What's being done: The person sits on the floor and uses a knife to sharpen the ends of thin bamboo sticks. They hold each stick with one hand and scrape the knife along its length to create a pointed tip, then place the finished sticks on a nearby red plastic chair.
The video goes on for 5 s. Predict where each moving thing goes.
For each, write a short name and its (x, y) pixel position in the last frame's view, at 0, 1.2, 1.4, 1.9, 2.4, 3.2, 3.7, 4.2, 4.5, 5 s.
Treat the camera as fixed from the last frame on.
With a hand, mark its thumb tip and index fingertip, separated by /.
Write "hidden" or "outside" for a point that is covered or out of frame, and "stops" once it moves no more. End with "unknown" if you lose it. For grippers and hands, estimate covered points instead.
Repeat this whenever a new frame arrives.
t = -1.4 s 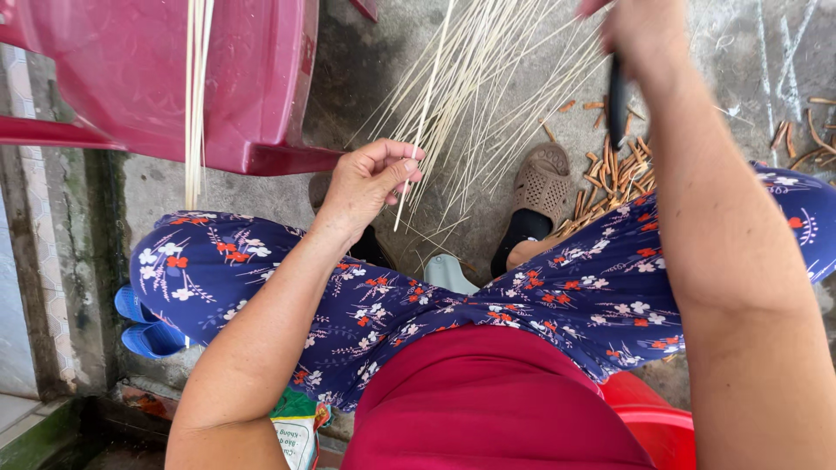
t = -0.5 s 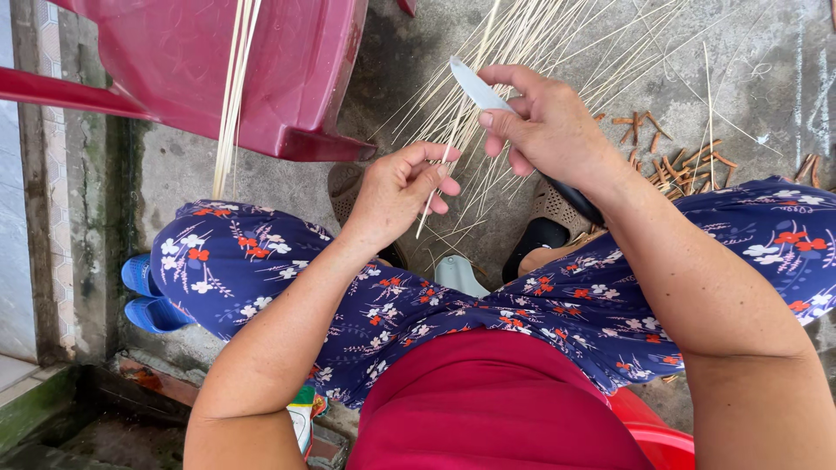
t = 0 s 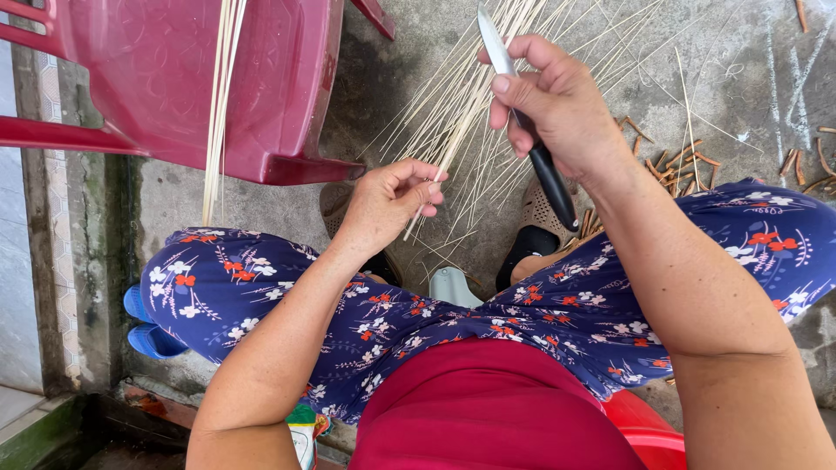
black-handled knife: (526, 124) (485, 217) (481, 211) (477, 211) (480, 210) (475, 211) (475, 205) (473, 201) (476, 200) (478, 207)
thin bamboo stick: (473, 111) (404, 120) (421, 124) (423, 134) (434, 124) (423, 124) (428, 122) (429, 134) (431, 135) (414, 116)
left hand: (436, 183)/(446, 172) (412, 130)/(395, 98) (424, 140)/(407, 98) (427, 149)/(408, 107) (422, 146)/(414, 103) (419, 138)/(409, 101) (421, 141)/(417, 108) (429, 137)/(419, 122) (434, 141)/(418, 127) (424, 133)/(402, 117)
right hand: (495, 79)/(481, 61) (499, 195)/(459, 107) (489, 184)/(452, 106) (479, 186)/(453, 118) (475, 182)/(450, 107) (466, 173)/(444, 117) (468, 162)/(450, 116) (464, 159)/(451, 122) (467, 160)/(448, 116) (460, 173)/(437, 103)

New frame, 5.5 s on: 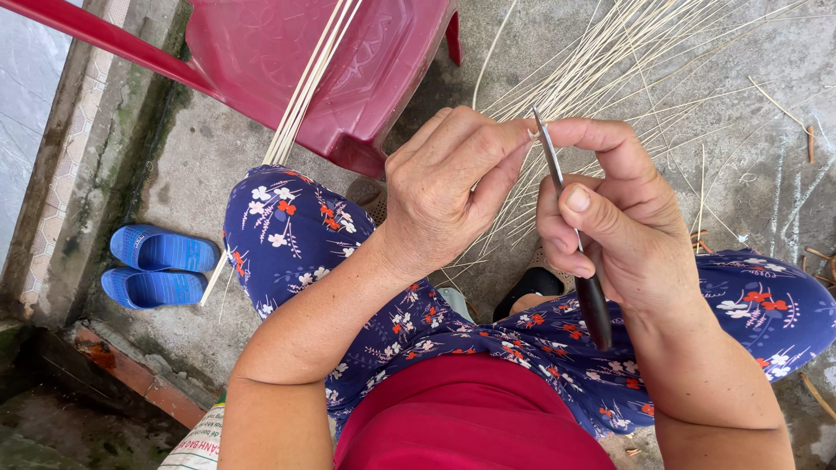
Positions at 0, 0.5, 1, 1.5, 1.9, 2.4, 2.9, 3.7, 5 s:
black-handled knife: (572, 232) (572, 225) (576, 224) (574, 222) (575, 215) (562, 217) (569, 221) (577, 205) (541, 181)
thin bamboo stick: (533, 134) (533, 131) (534, 129) (534, 130) (537, 127) (529, 129) (543, 121) (524, 95) (527, 96)
left hand: (523, 147)/(530, 126) (525, 144)/(530, 125) (527, 141)/(533, 121) (528, 143)/(535, 125) (527, 143)/(529, 119) (519, 138)/(510, 132) (517, 143)/(509, 137) (490, 129)/(486, 131) (490, 161)/(488, 145)
right hand: (573, 190)/(552, 134) (577, 179)/(552, 131) (583, 170)/(558, 134) (583, 165)/(559, 133) (592, 153)/(568, 141) (585, 156)/(558, 146) (596, 159)/(567, 149) (593, 170)/(570, 123) (505, 174)/(517, 127)

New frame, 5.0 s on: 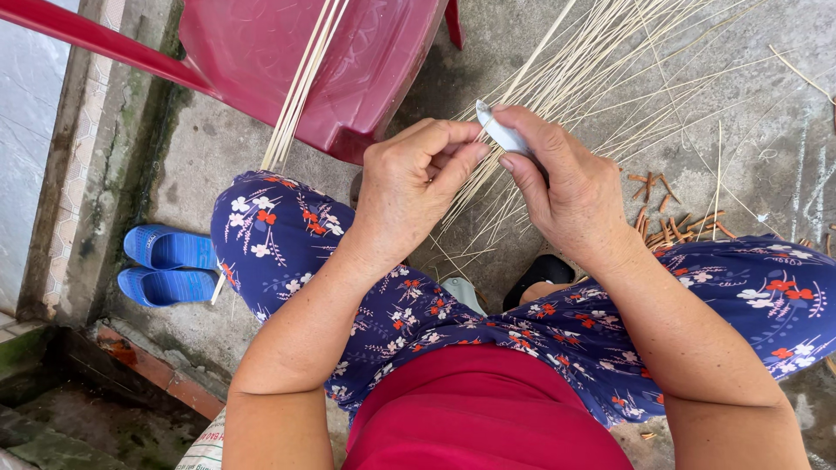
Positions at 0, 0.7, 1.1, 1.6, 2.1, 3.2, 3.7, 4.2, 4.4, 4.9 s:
black-handled knife: (538, 167) (578, 136) (680, 61) (677, 52) (665, 61) (632, 123) (653, 116) (674, 109) (682, 106) (465, 251)
thin bamboo stick: (520, 78) (542, 83) (604, 85) (586, 115) (556, 124) (515, 147) (490, 117) hidden hidden hidden
small bundle of bamboo sticks: (315, 52) (315, 52) (315, 52) (315, 52) (315, 52) (315, 52) (315, 52) (315, 52) (315, 52) outside
left hand: (483, 149)/(481, 132) (469, 171)/(467, 174) (457, 218)/(454, 220) (464, 206)/(464, 127) (505, 181)/(530, 189) (483, 154)/(497, 148) (474, 146)/(485, 131) (497, 134)/(494, 109) (501, 99)/(500, 69) (347, 31)/(331, 21)
right hand: (501, 161)/(510, 111) (547, 122)/(591, 67) (656, 52)/(691, 16) (652, 45)/(687, 1) (636, 46)/(669, 1) (591, 68)/(588, 83) unknown

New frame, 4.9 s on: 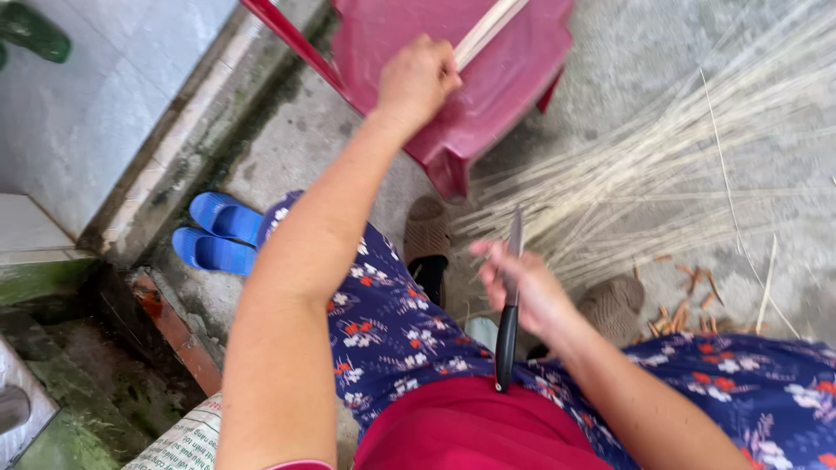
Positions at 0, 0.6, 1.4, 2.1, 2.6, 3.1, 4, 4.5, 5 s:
black-handled knife: (511, 298) (496, 256) (527, 230) (784, 178) (705, 166) (698, 205) (666, 210) (672, 211) (676, 218)
thin bamboo stick: hidden outside (719, 77) (741, 146) (659, 175) (655, 150) (656, 162) (660, 164) (665, 169)
small bundle of bamboo sticks: (470, 47) (489, 3) (483, 51) stops
left hand: (461, 81)/(450, 70) (460, 26)/(455, 24) (705, 84)/(751, 51) (607, 164)/(698, 154) (645, 260)/(701, 257) (657, 169)/(700, 126) (657, 173)/(692, 136) (657, 173)/(694, 138) (651, 178)/(700, 147)
right hand: (499, 247)/(478, 251) (472, 239)/(456, 238) (519, 186)/(509, 178) outside/(803, 121) (709, 133)/(673, 134) (728, 210)/(719, 135) (687, 216)/(680, 154) (689, 216)/(685, 154) (698, 228)/(689, 162)

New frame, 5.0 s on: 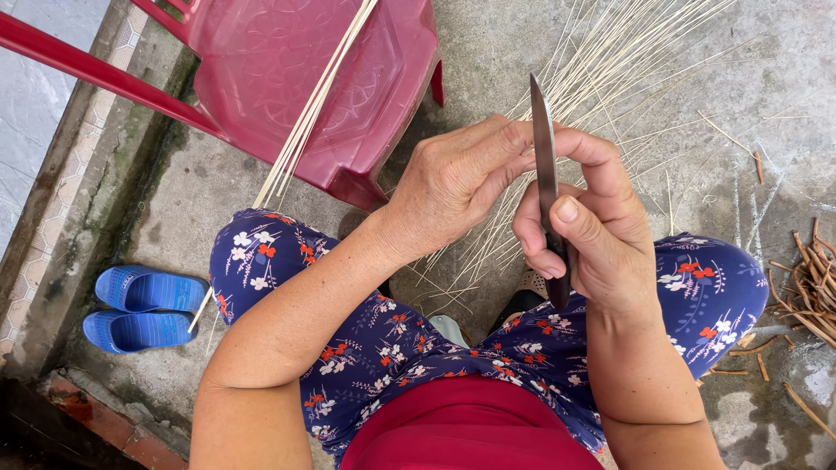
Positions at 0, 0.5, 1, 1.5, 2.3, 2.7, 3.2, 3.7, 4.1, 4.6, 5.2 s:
black-handled knife: (549, 193) (544, 191) (537, 186) (539, 181) (546, 173) (548, 168) (535, 180) (541, 176) (547, 175) (548, 178) (542, 174)
left hand: (524, 159)/(550, 124) (519, 157)/(552, 119) (520, 149)/(543, 110) (518, 154)/(544, 112) (518, 156)/(549, 120) (528, 157)/(552, 120) (525, 159)/(540, 118) (533, 162)/(543, 134) (529, 161)/(539, 144) (531, 165)/(549, 144) (525, 158)/(534, 140)
right hand: (566, 199)/(547, 139) (557, 200)/(548, 138) (547, 194)/(544, 139) (551, 189)/(548, 140) (557, 179)/(554, 138) (563, 178)/(552, 145) (545, 188)/(547, 156) (564, 183)/(548, 153) (566, 180)/(551, 148) (571, 178)/(557, 157) (560, 170)/(552, 147)

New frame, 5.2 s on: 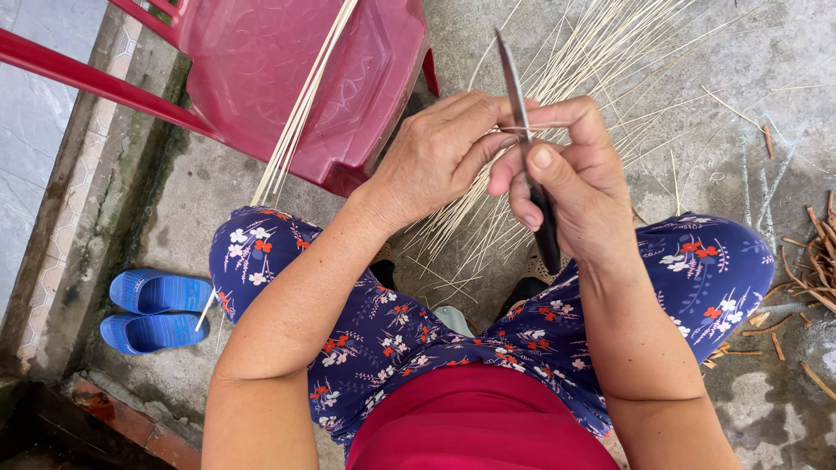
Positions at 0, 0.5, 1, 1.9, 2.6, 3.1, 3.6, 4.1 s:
black-handled knife: (528, 151) (529, 154) (499, 176) (502, 179) (511, 166) (544, 142) (503, 165) (598, 125)
thin bamboo stick: (529, 127) (519, 158) (489, 161) (491, 182) (485, 194) (500, 180) (476, 183) (485, 188)
left hand: (510, 136)/(518, 117) (482, 124)/(486, 106) (449, 190)/(462, 212) (453, 234)/(474, 249) (407, 282)/(434, 291) (416, 290)/(431, 308) (432, 251)/(455, 265) (386, 297)/(404, 310)
right hand: (545, 146)/(537, 124) (531, 161)/(534, 133) (482, 184)/(506, 150) (494, 191)/(499, 154) (503, 174)/(505, 146) (529, 139)/(532, 117) (492, 169)/(493, 147) (594, 98)/(583, 84)

